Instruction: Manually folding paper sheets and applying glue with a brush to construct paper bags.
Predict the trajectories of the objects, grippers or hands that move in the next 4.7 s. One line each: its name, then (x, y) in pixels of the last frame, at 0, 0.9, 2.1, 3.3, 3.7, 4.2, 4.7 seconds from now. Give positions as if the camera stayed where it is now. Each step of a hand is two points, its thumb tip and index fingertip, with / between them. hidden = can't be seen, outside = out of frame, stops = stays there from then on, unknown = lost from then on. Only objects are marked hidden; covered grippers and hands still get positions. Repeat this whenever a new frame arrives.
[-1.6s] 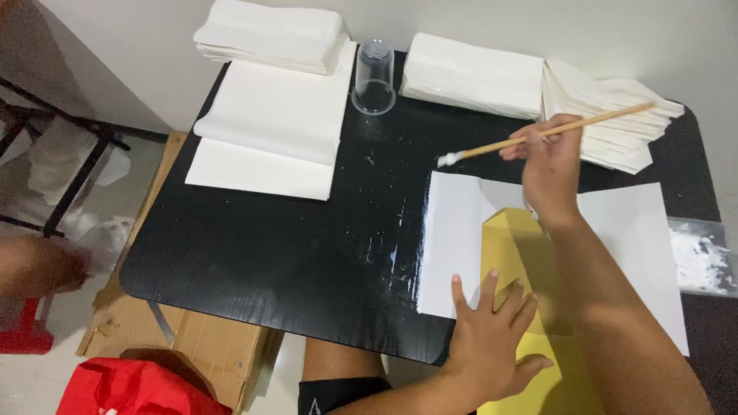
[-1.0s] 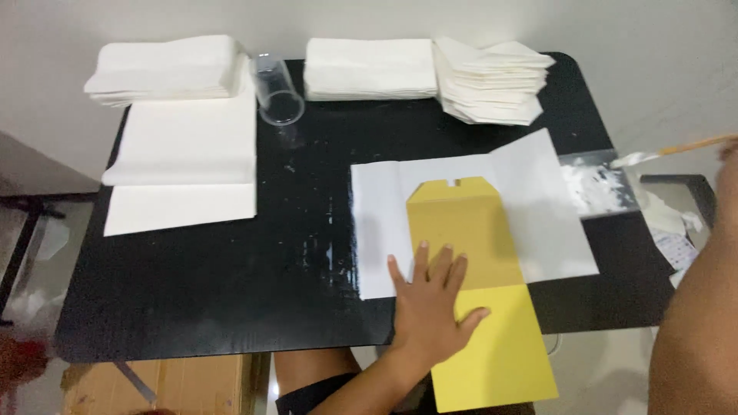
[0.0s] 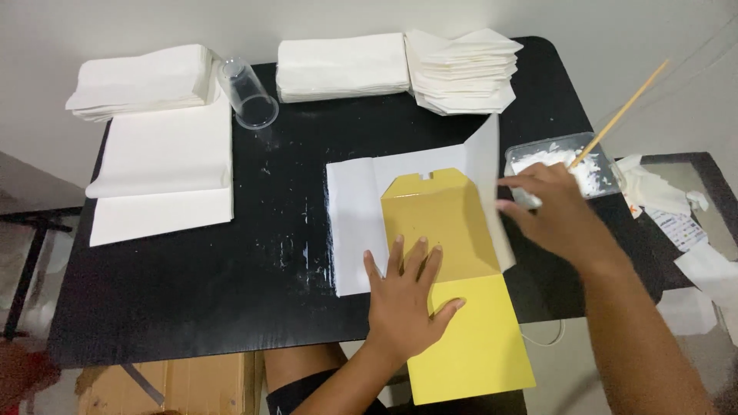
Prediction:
white paper sheet: (424, 217) (404, 218) (406, 219) (424, 230) (434, 226) (434, 223) (433, 220)
left hand: (462, 299)/(438, 247) (438, 273)/(415, 241) (367, 174)/(359, 165) (407, 303)/(337, 245) (409, 297)/(367, 251) (423, 298)/(422, 255) (430, 294)/(443, 276)
right hand: (500, 207)/(497, 182) (431, 225)/(428, 195) (418, 200)/(421, 172) (424, 208)/(428, 175) (443, 194)/(437, 167) (453, 189)/(447, 159) (452, 188)/(445, 158)

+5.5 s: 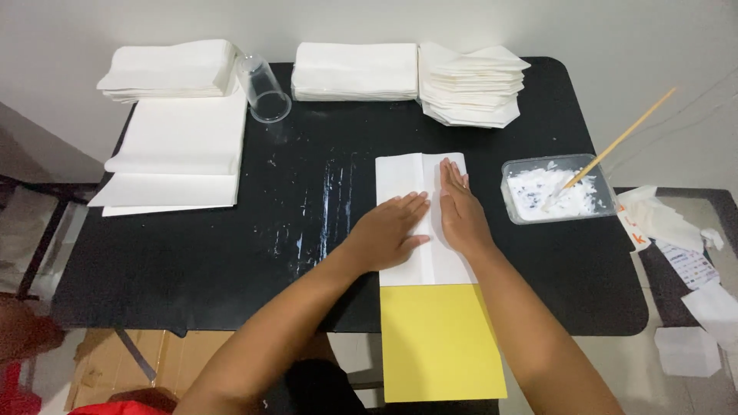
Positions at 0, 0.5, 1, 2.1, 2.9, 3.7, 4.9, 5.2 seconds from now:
white paper sheet: (426, 219) (427, 220) (424, 217) (425, 219) (426, 218) (405, 222) stops
yellow cardboard template: (432, 286) (432, 286) (432, 286) (432, 286) (434, 286) (415, 291) stops
left hand: (430, 236)/(428, 203) (437, 187)/(428, 158) (440, 286)/(433, 238) (445, 378)/(441, 307) (391, 359)/(423, 342) (363, 368)/(393, 335) (371, 212)/(357, 195) (377, 203)/(351, 184)
right hand: (447, 195)/(442, 165) (448, 192)/(442, 165) (450, 192)/(445, 164) (455, 190)/(448, 162) (438, 195)/(453, 166) (418, 214)/(425, 180) (434, 196)/(453, 180) (424, 202)/(455, 177)

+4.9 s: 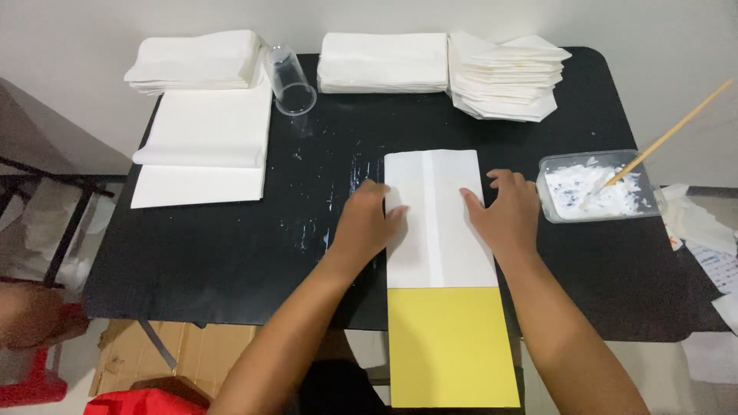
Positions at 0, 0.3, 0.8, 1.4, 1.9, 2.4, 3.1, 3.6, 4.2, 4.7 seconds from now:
white paper sheet: (437, 218) (439, 217) (440, 207) stops
yellow cardboard template: (444, 289) (444, 290) (445, 287) (445, 276) stops
left hand: (403, 210)/(388, 192) (409, 200)/(381, 181) (415, 180)/(388, 159) (406, 180)/(382, 146) (414, 189)/(404, 171) (413, 186)/(404, 168) (415, 185)/(415, 163) (411, 181)/(413, 167) (416, 179)/(419, 164) (420, 193)/(433, 180)
right hand: (468, 194)/(489, 178) (459, 200)/(493, 174) (475, 179)/(491, 162) (475, 172)/(500, 144) (467, 181)/(474, 168) (462, 182)/(468, 170) (461, 178)/(469, 167) (457, 180)/(465, 165) (460, 181)/(462, 170) (460, 190)/(450, 177)

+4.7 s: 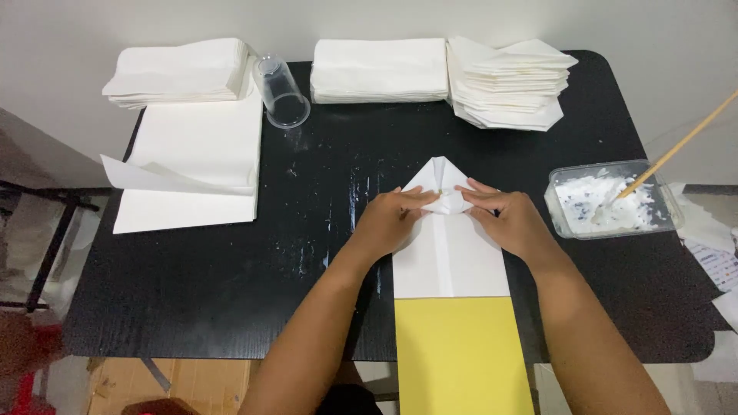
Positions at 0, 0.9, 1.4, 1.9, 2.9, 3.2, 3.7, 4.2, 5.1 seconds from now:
left hand: (423, 213)/(437, 199) (444, 235)/(444, 205) (453, 230)/(448, 229) (458, 235)/(455, 216) (447, 246)/(447, 238) (444, 261)/(446, 250) (431, 235)/(432, 221) (446, 237)/(442, 198) (449, 232)/(454, 210)
right hand: (467, 210)/(455, 196) (474, 226)/(447, 199) (485, 219)/(455, 188) (484, 222)/(454, 187) (465, 206)/(452, 185) (460, 209)/(452, 188) (438, 230)/(450, 185) (444, 222)/(451, 181) (456, 215)/(459, 182)

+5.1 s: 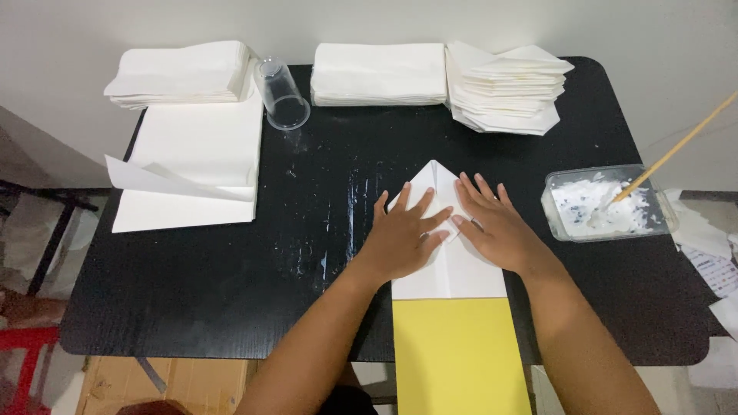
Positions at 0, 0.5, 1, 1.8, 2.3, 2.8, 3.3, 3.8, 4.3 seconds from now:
left hand: (446, 232)/(450, 211) (450, 245)/(451, 212) (459, 199)/(456, 168) (454, 274)/(461, 237) (436, 243)/(436, 222) (425, 232)/(432, 220) (422, 220)/(427, 210) (429, 216)/(429, 211) (436, 209)/(413, 171)
right hand: (453, 215)/(456, 183) (454, 217)/(453, 186) (454, 220)/(454, 188) (464, 210)/(457, 187) (473, 232)/(453, 189) (442, 237)/(433, 226) (437, 207)/(435, 199) (448, 199)/(462, 182) (455, 210)/(472, 186)

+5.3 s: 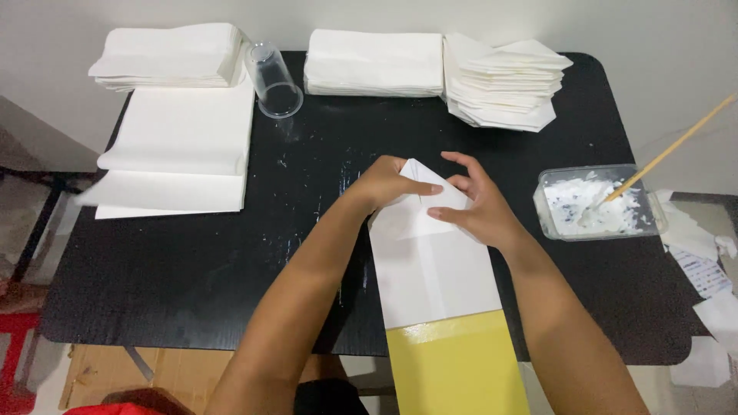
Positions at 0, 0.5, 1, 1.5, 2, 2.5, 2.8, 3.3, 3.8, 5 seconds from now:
left hand: (443, 197)/(431, 185) (452, 185)/(439, 182) (454, 192)/(448, 182) (410, 194)/(407, 188) (418, 200)/(421, 184) (413, 205)/(428, 194) (412, 207)/(427, 202) (421, 224)/(428, 211) (425, 235)/(427, 215) (402, 245)/(406, 217)
right hand: (432, 215)/(444, 158) (442, 218)/(451, 158) (437, 223)/(444, 164) (436, 221)/(445, 160) (440, 216)/(444, 175) (434, 215)/(432, 193) (436, 209)/(430, 201) (439, 212)/(431, 211) (459, 215)/(441, 208) (458, 195)/(459, 197)

